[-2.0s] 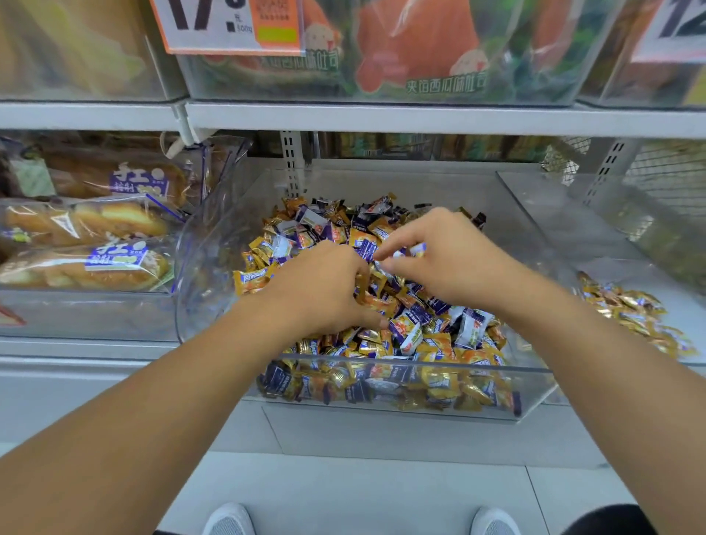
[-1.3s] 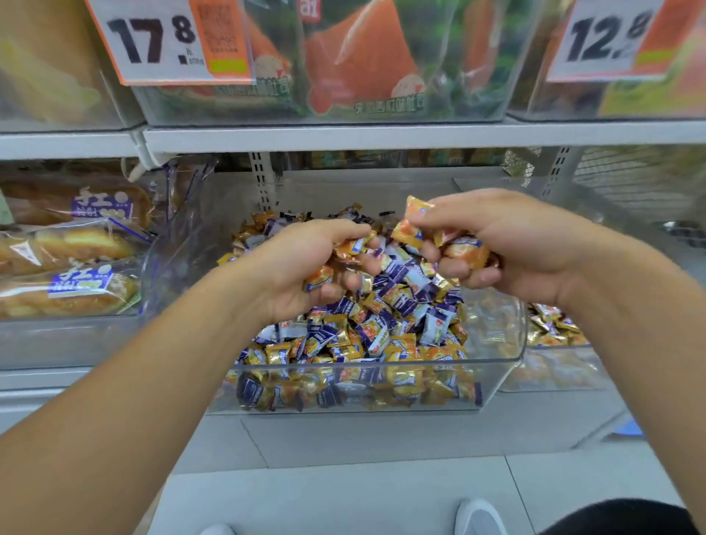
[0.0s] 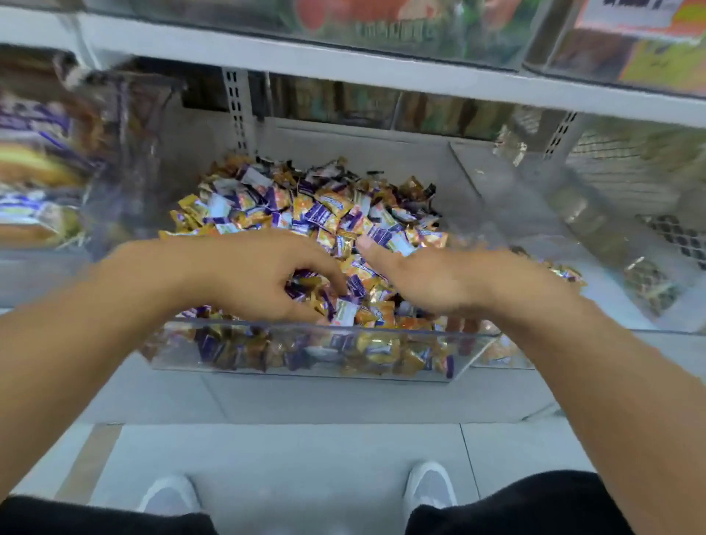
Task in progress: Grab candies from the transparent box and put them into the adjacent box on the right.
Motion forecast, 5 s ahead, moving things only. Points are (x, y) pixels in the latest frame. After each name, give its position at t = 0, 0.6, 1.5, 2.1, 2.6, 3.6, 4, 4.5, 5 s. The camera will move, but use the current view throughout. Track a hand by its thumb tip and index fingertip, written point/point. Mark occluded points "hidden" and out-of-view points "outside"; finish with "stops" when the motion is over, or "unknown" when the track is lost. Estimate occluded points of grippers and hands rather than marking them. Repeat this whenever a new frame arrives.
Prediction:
handful of orange-wrapped candies: hidden hidden (267, 168) (281, 243) (280, 236) (320, 280) (305, 270) (268, 251) (309, 288)
handful of orange-wrapped candies: hidden hidden (364, 206) (375, 257) (380, 271) (379, 296) (384, 259) (375, 267) (393, 263)
left hand: (338, 325)/(348, 301) (341, 260)/(324, 244) (284, 172)/(291, 188) (319, 252)/(276, 242) (310, 248)/(277, 248) (345, 297)/(340, 292) (332, 290)/(330, 283) (292, 238)/(288, 229) (334, 314)/(318, 285)
right hand: (356, 252)/(363, 274) (351, 153)/(325, 208) (358, 216)/(337, 190) (329, 290)/(374, 277) (362, 289)/(370, 288) (356, 325)/(341, 302) (358, 239)/(371, 261) (329, 281)/(368, 291) (355, 266)/(390, 285)

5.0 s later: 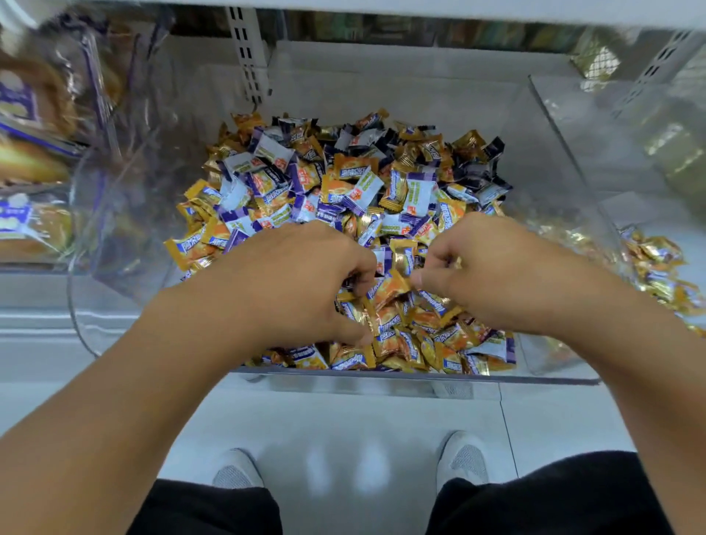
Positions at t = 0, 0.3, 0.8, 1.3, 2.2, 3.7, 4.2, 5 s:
handful of orange-wrapped candies: (350, 298) (363, 300) (344, 261) outside hidden hidden hidden hidden
handful of orange-wrapped candies: (452, 263) (455, 261) (515, 257) outside hidden hidden hidden hidden
handful of orange-wrapped candies: hidden hidden hidden hidden hidden (363, 309) (341, 272) (391, 329)
handful of orange-wrapped candies: hidden hidden hidden hidden hidden (484, 275) (453, 258) (431, 323)
left hand: (381, 331)/(360, 292) (369, 308)/(347, 285) (391, 281)/(361, 274) outside (492, 229)/(451, 268) (395, 363)/(349, 315) (383, 306)/(361, 295) (393, 348)/(404, 300)
right hand: (404, 267)/(447, 289) (406, 261)/(442, 284) (455, 221)/(486, 271) outside (579, 245)/(558, 277) (403, 222)/(455, 272) (412, 269)/(458, 290) (421, 350)/(450, 341)

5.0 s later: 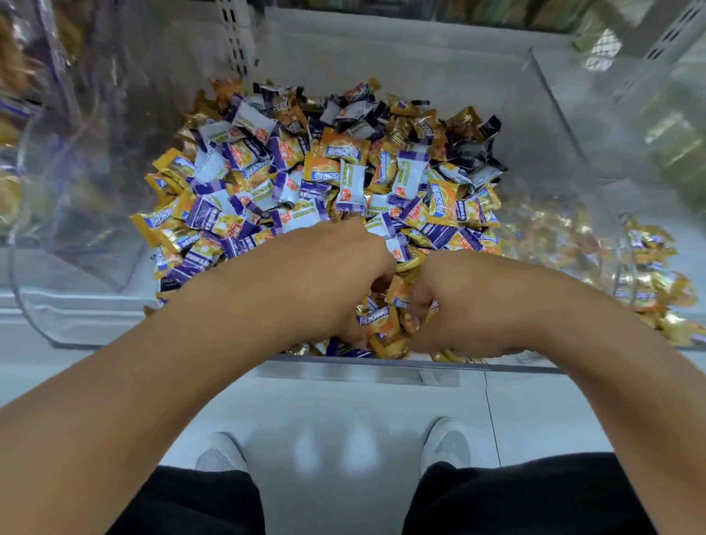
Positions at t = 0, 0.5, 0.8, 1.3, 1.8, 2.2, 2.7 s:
handful of orange-wrapped candies: (375, 314) (326, 248) (367, 266) (345, 265) (341, 232) (400, 298) (408, 310)
handful of orange-wrapped candies: (417, 309) (447, 237) (468, 213) (453, 262) (441, 279) (469, 233) (452, 312)
left hand: (377, 334)/(390, 285) (383, 272)/(369, 279) (412, 321)/(398, 277) (369, 310)/(344, 289) (409, 243)/(351, 276) (421, 336)/(429, 301) (422, 346)/(438, 311)
right hand: (406, 337)/(436, 328) (411, 231)/(412, 252) (439, 216)/(417, 222) (379, 294)/(425, 306) (407, 241)/(443, 284) (456, 237)/(467, 258) (455, 318)/(439, 292)

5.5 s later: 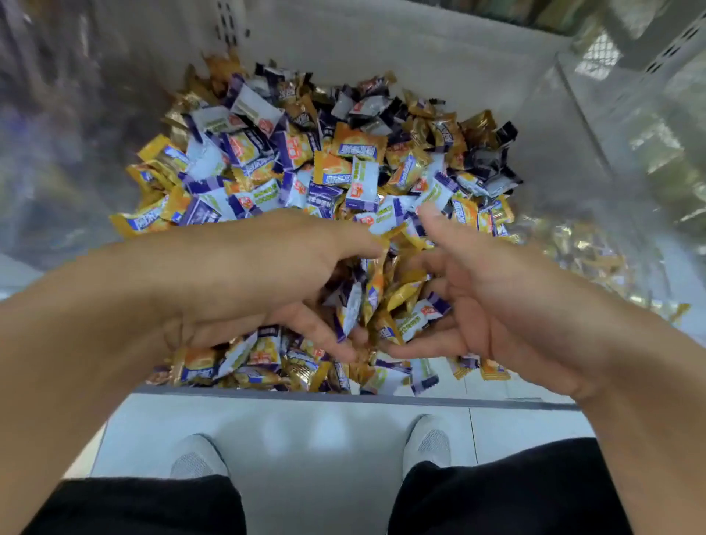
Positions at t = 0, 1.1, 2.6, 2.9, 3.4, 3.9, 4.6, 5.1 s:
handful of orange-wrapped candies: (359, 292) (359, 151) (250, 205) (278, 264) (228, 173) (256, 158) (257, 172) (302, 144)
handful of orange-wrapped candies: (408, 303) (414, 198) (435, 190) (434, 235) (461, 209) (394, 233) (453, 186) (437, 205)
left hand: (380, 269)/(410, 280) (372, 172)/(380, 178) (283, 129)/(275, 165) (319, 299)/(265, 255) (255, 132)/(287, 149) (304, 153)/(282, 160) (324, 176)/(280, 173) (326, 141)/(314, 112)
right hand: (403, 224)/(363, 274) (367, 201)/(395, 197) (401, 189)/(438, 230) (376, 237)/(415, 270) (462, 145)/(461, 195) (371, 238)/(368, 206) (399, 186)/(425, 199) (395, 138)/(381, 159)

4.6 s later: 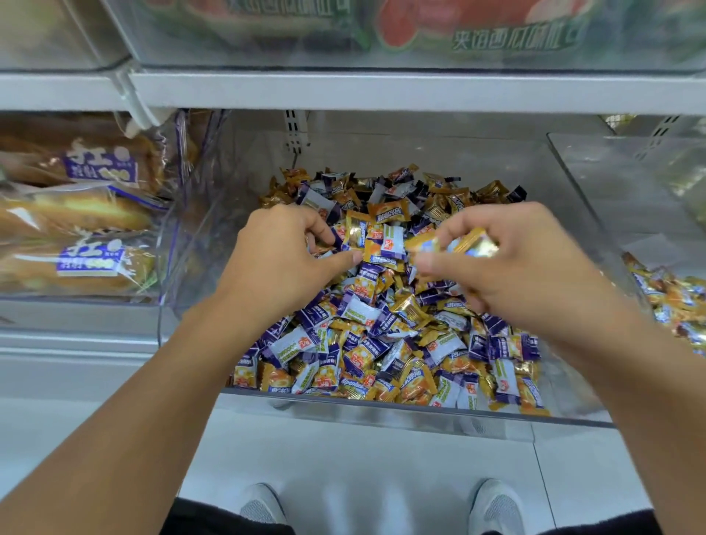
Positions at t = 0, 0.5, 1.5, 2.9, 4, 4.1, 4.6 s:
handful of orange-wrapped candies: (318, 245) (348, 223) (324, 223) outside hidden hidden hidden
handful of orange-wrapped candies: (455, 245) (447, 258) (490, 244) outside hidden hidden hidden
left hand: (364, 244)/(334, 244) (365, 220)/(356, 201) (337, 183)/(350, 183) outside (688, 202)/outside (587, 228)/(589, 255) (400, 389)/(428, 340)
right hand: (415, 248)/(436, 255) (410, 216)/(403, 230) (464, 202)/(460, 209) outside (705, 258)/(667, 297) outside (468, 360)/(424, 356)

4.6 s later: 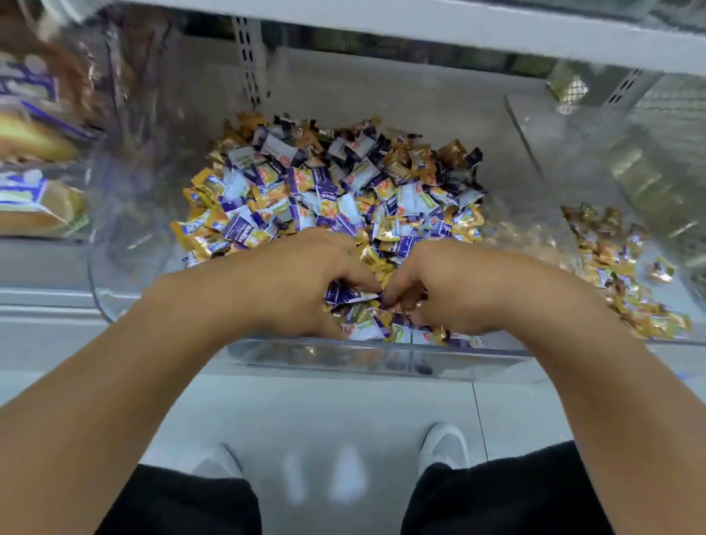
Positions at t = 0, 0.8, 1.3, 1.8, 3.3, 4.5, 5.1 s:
handful of orange-wrapped candies: hidden hidden hidden (366, 178) (319, 152) (370, 260) hidden
handful of orange and purple candies: hidden (354, 320) (359, 224) (398, 185) hidden (477, 177) hidden
left hand: (354, 334)/(383, 289) (348, 226)/(359, 251) (310, 177)/(324, 195) (354, 169)/(356, 162) (356, 150)/(332, 157) (386, 271)/(377, 243) (352, 234)/(327, 248)
right hand: (419, 308)/(379, 306) (320, 255)/(315, 291) (350, 173)/(327, 212) (376, 187)/(374, 167) (365, 204)/(395, 169) (431, 201)/(443, 198) (471, 261)/(477, 255)

